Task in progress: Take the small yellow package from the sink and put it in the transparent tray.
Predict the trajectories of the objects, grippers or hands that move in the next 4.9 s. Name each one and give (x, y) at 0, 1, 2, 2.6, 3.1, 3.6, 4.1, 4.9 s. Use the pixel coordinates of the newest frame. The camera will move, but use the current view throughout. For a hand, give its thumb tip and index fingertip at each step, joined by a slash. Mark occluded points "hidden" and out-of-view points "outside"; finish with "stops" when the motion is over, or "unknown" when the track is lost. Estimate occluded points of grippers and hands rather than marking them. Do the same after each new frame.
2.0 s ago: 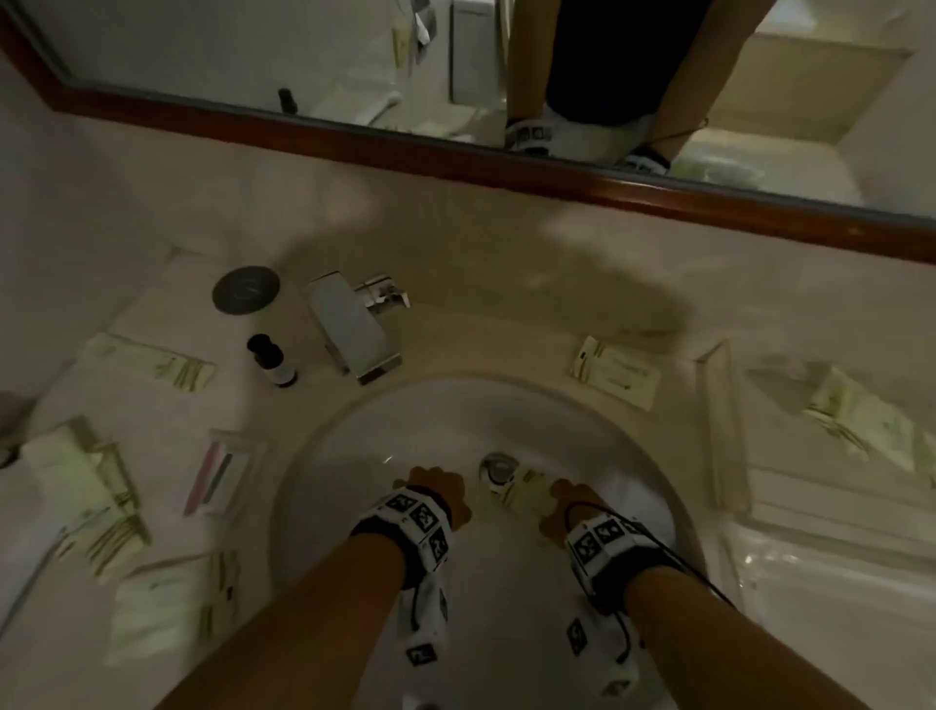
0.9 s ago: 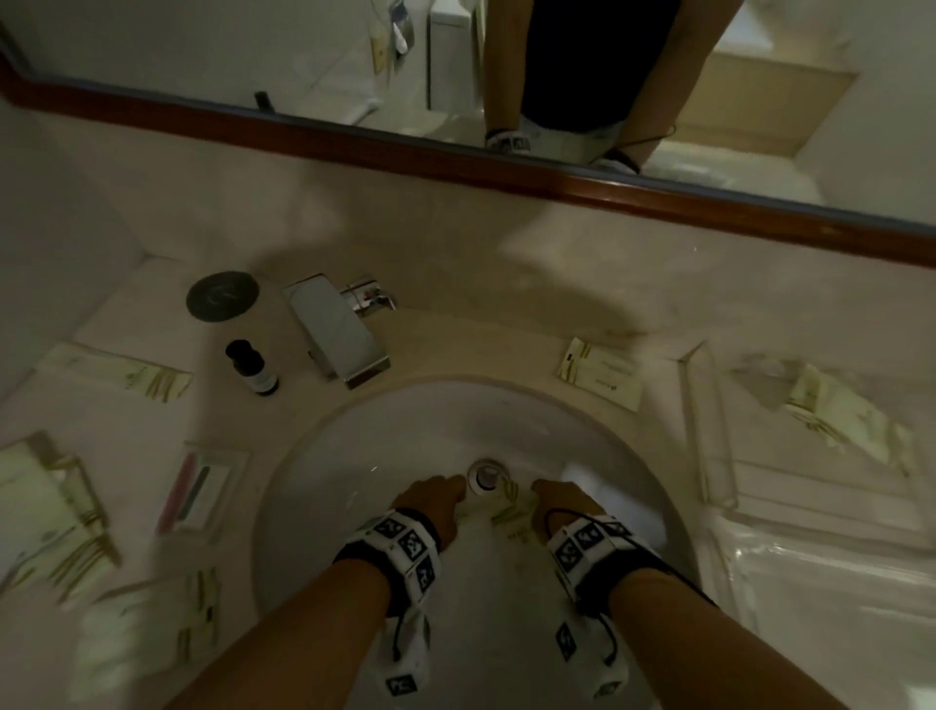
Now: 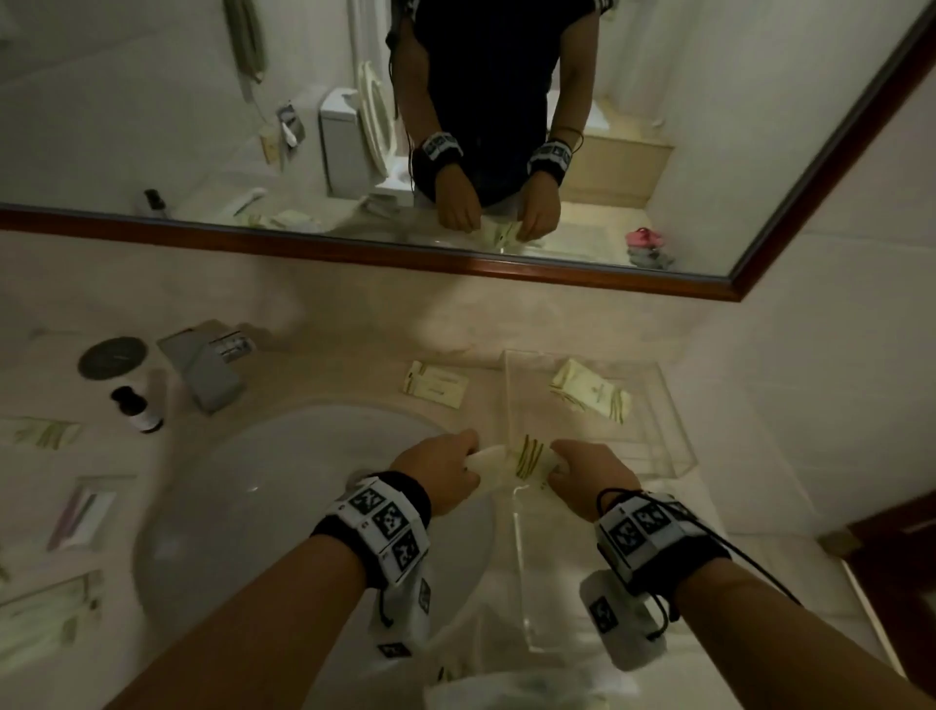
small yellow packet: (490, 467) (591, 520) (577, 528) stops
small yellow packet: (535, 461) (634, 507) (619, 531) stops
small yellow packet: (592, 388) (592, 388) (592, 388) (592, 388) (592, 388) (587, 384) (589, 390) (601, 417)
left hand: (474, 470)/(471, 464) (561, 513)/(589, 512) (568, 532)/(573, 518) (585, 490)/(582, 473) (578, 420)/(566, 390) (598, 406)/(572, 360) (584, 411)/(570, 368) (568, 401)/(564, 392)
right hand: (551, 470)/(545, 459) (665, 517)/(649, 507) (639, 541)/(638, 506) (639, 487)/(642, 481) (612, 422)/(620, 391) (593, 415)/(594, 368) (593, 416)/(603, 367) (634, 423)/(617, 414)

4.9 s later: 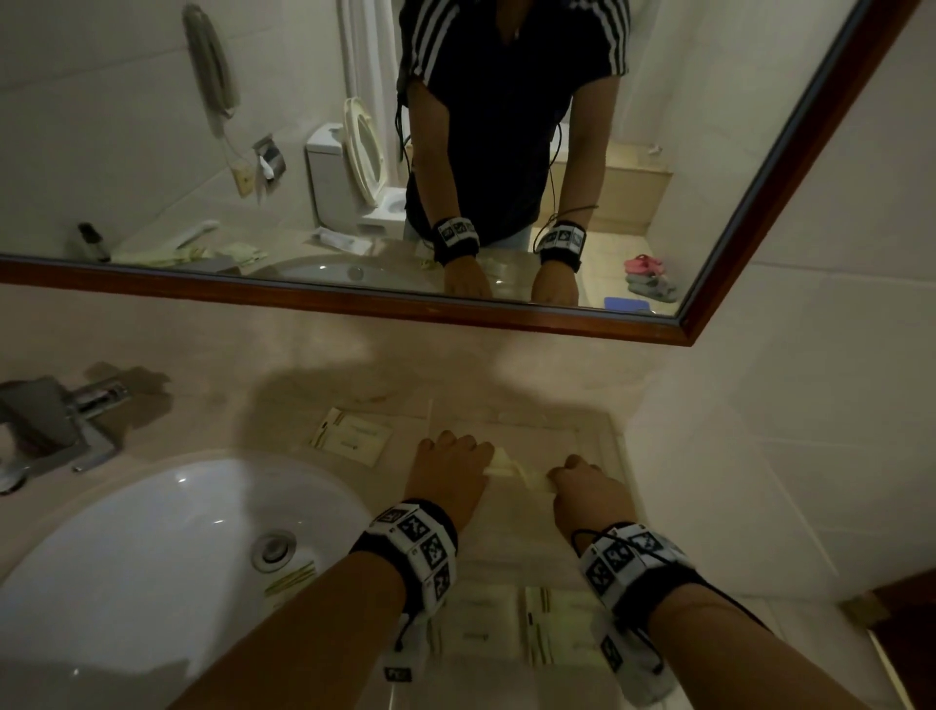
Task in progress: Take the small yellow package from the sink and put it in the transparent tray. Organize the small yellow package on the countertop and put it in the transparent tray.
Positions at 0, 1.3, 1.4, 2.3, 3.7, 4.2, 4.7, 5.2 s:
small yellow packet: (290, 584) (290, 584) (290, 584) (290, 584) (290, 584) (290, 584) (293, 620) (314, 602)
small yellow packet: (350, 436) (350, 436) (350, 436) (350, 436) (350, 436) (350, 436) (338, 440) (331, 464)
small yellow packet: (499, 463) (506, 638) (508, 631) (494, 622) hidden hidden hidden hidden
small yellow packet: (537, 479) (568, 627) (566, 624) (552, 626) hidden hidden hidden hidden
left hand: (484, 464)/(483, 452) (472, 648)/(480, 644) (468, 653)/(478, 644) (464, 631)/(478, 615) (242, 605)/(251, 563) (266, 596)/(302, 560) (276, 606)/(321, 574) (294, 612)/(319, 566)
right hand: (566, 492)/(551, 478) (601, 639)/(599, 620) (597, 635)/(595, 615) (550, 650)/(563, 624) (323, 504)/(336, 501) (336, 477)/(342, 432) (331, 483)/(341, 431) (348, 477)/(344, 461)

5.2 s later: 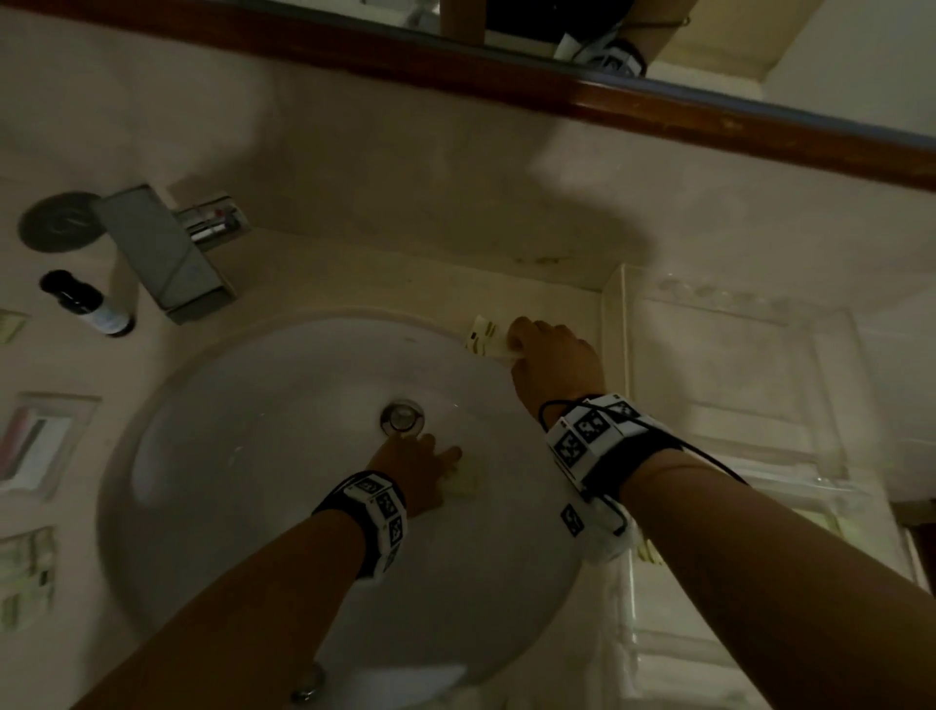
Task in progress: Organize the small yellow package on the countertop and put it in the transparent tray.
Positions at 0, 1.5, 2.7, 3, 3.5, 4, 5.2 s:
small yellow packet: (461, 477) (750, 535) (732, 535) (747, 554) (719, 550) stops
small yellow packet: (497, 338) (799, 486) (761, 520) (773, 529) (807, 530) stops
left hand: (443, 486)/(457, 442) (744, 534)/(750, 530) (691, 546)/(708, 495) (710, 560)/(713, 497) (628, 569)/(625, 498) (384, 576)/(383, 499) outside
right hand: (526, 357)/(514, 336) (893, 564)/(889, 547) (819, 596)/(814, 549) (820, 609)/(813, 551) (762, 613)/(751, 554) (541, 579)/(527, 522) outside

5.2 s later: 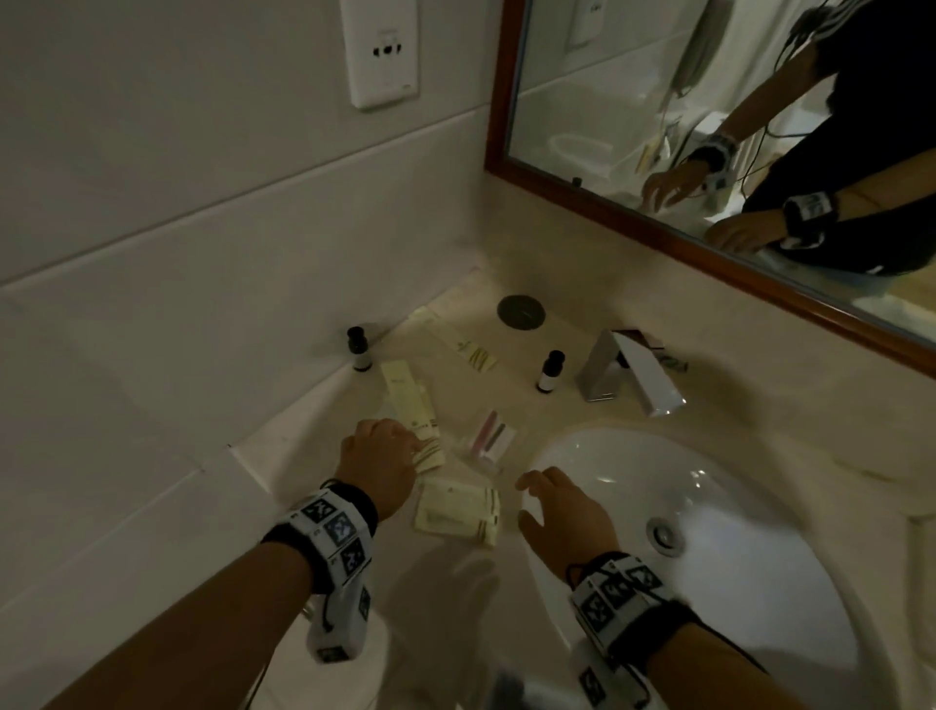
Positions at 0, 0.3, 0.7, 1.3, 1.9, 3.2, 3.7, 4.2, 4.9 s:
small yellow packet: (423, 425) (423, 425) (409, 421) (436, 423) (434, 428) (692, 554) (903, 655) outside outside
small yellow packet: (458, 509) (454, 510) (448, 508) (449, 495) (451, 497) (756, 599) outside outside outside
left hand: (410, 457)/(418, 437) (376, 458)/(396, 436) (399, 450)/(424, 416) (438, 426)/(446, 396) (433, 429)/(435, 409) (662, 515)/(677, 515) (844, 613)/(841, 611) outside outside
right hand: (516, 509)/(513, 483) (464, 529)/(461, 493) (456, 539)/(453, 485) (454, 512)/(457, 471) (456, 539)/(456, 506) (789, 662)/(787, 653) outside outside outside

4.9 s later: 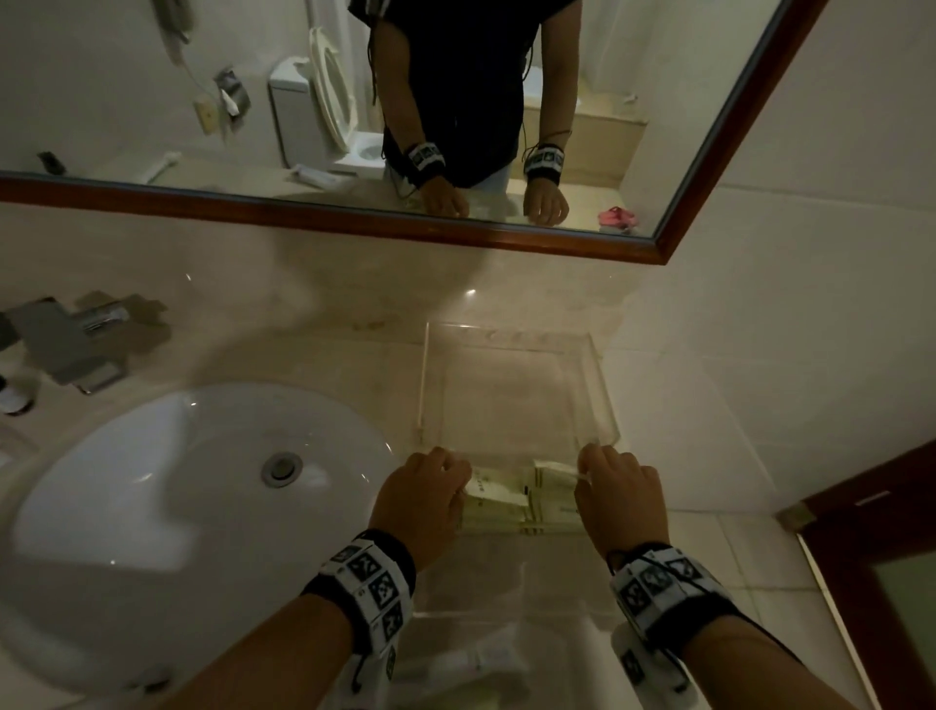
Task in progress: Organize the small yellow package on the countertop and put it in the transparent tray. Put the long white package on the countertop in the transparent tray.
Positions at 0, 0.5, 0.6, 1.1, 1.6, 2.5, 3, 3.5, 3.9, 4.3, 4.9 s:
long pale yellow packet: hidden (450, 709) (450, 709) (450, 709) (450, 709) (450, 709) (450, 709) (427, 688) (416, 686) outside (494, 631)
long white packet: (461, 663) (461, 663) (461, 663) (461, 663) (461, 663) (461, 663) (458, 631) (461, 614) stops
left hand: (455, 491)/(463, 485) (476, 550)/(478, 512) (478, 549)/(486, 510) (446, 557)/(467, 518) (476, 518)/(481, 485) (315, 579)/(331, 543) outside outside outside outside (430, 602)/(441, 588)
right hand: (589, 500)/(586, 479) (574, 555)/(575, 516) (570, 555)/(568, 509) (582, 549)/(564, 507) (561, 531)/(547, 491) (395, 556)/(387, 528) outside/(481, 708) outside/(470, 696) outside/(437, 671) outside (558, 636)/(565, 605)

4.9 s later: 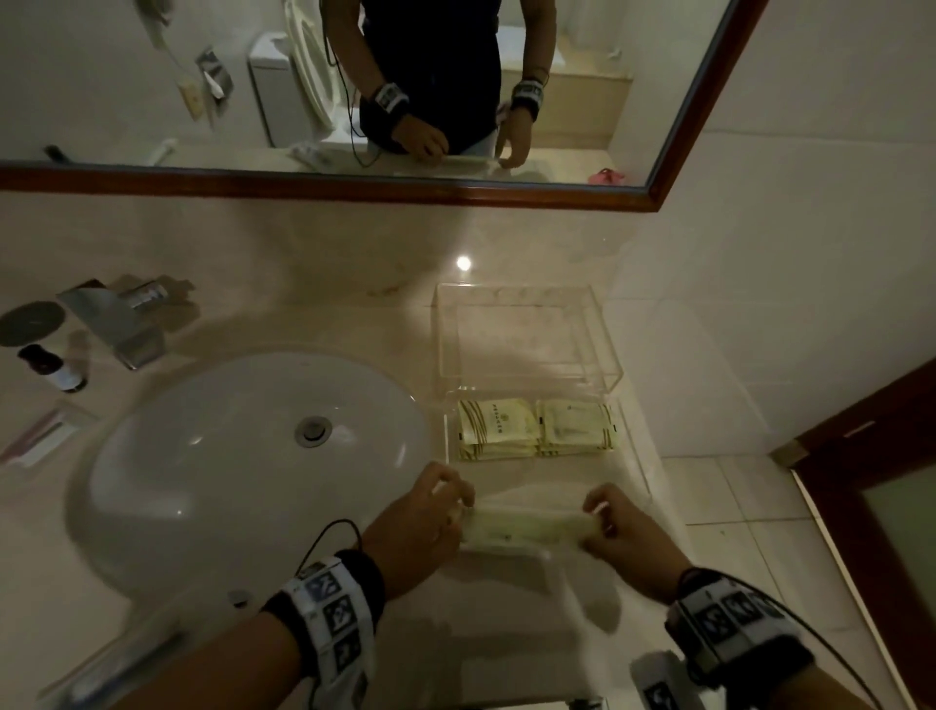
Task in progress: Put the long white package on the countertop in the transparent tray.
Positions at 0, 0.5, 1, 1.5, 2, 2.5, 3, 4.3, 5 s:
long pale yellow packet: (526, 528) (540, 467) (541, 466) (520, 460) (520, 460) hidden hidden hidden hidden
left hand: (469, 513)/(477, 502) (475, 480)/(489, 470) (472, 476)/(486, 471) (459, 475)/(477, 467) (280, 462)/(293, 446) (5, 514)/(24, 492) outside outside outside
right hand: (580, 535)/(584, 511) (590, 469)/(591, 467) (589, 477)/(584, 474) (565, 449)/(561, 444) (373, 419)/(373, 416) (148, 458)/(146, 454) outside outside outside

